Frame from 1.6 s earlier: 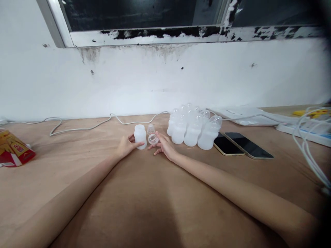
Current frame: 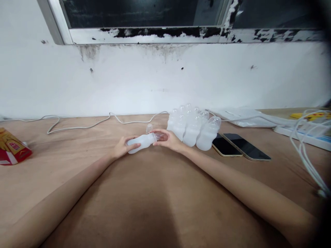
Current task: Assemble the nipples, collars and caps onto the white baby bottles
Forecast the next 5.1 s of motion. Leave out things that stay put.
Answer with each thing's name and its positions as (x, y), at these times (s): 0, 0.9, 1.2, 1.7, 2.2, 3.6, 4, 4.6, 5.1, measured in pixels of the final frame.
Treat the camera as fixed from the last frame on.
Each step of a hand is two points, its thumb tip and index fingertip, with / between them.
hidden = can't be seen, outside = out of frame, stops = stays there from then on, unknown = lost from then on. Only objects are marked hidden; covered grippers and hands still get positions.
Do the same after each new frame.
white baby bottle: (140, 143) (143, 141) (141, 143) (142, 146) (146, 146) (137, 138) (140, 139) (143, 147) (143, 146)
collar with clear nipple: (154, 138) (155, 140) (152, 140) (152, 143) (155, 145) (146, 130) (149, 132) (153, 142) (153, 141)
clear dome cap: (149, 128) (149, 128) (149, 128) (149, 128) (149, 128) (156, 136) (158, 134) (157, 141) (156, 141)
left hand: (141, 143)/(142, 141) (139, 146)/(145, 138) (144, 150)/(145, 135) (144, 152)/(146, 141) (147, 152)/(147, 140) (140, 141)/(139, 133) (142, 143)/(141, 134) (145, 152)/(146, 139) (146, 150)/(146, 139)
right hand: (154, 145)/(151, 132) (153, 134)/(151, 142) (152, 143)/(148, 135) (150, 146)/(146, 140) (150, 137)/(152, 148) (160, 133)/(159, 132) (161, 133)/(160, 130) (153, 146)/(153, 136) (150, 148)/(153, 135)

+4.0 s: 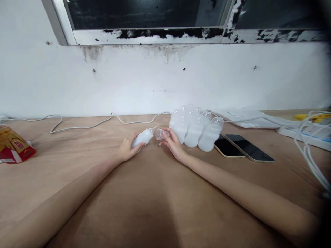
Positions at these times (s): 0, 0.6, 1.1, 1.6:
white baby bottle: (142, 139) (144, 147) stops
collar with clear nipple: (151, 132) (155, 142) stops
clear dome cap: (160, 134) (159, 141) stops
left hand: (144, 143)/(142, 134) (147, 152)/(148, 139) (148, 150)/(148, 139) (149, 147)/(152, 141)
right hand: (163, 133)/(162, 130) (155, 146)/(155, 137) (152, 149)/(154, 135) (155, 145)/(153, 135)

